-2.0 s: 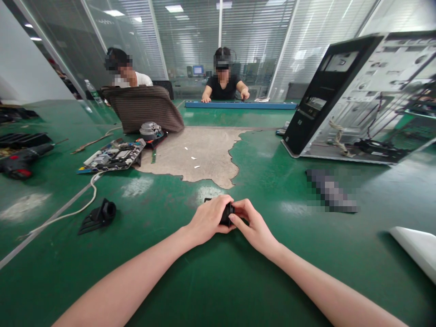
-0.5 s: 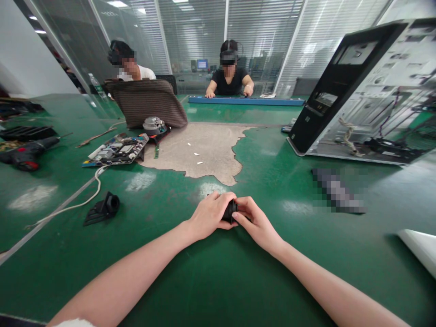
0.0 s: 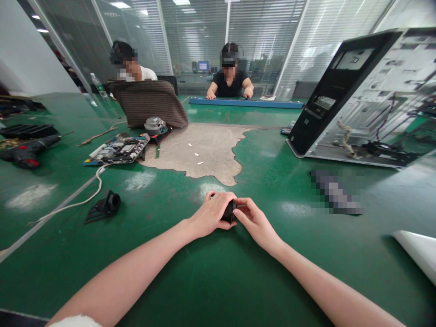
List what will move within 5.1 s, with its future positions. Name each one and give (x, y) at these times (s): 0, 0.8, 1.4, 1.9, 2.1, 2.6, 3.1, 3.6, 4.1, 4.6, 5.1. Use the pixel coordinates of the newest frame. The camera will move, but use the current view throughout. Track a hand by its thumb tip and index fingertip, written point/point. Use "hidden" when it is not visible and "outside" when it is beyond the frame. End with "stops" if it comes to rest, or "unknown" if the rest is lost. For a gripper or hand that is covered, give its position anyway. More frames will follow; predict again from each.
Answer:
right hand: (235, 211)/(234, 205) (236, 213)/(236, 202) (237, 211)/(236, 207) (236, 213)/(235, 207) (234, 210)/(234, 205) (232, 219)/(233, 209) (231, 219)/(232, 207) (232, 215)/(233, 205) (233, 214)/(234, 207) (234, 217)/(234, 209) (234, 220)/(233, 212)

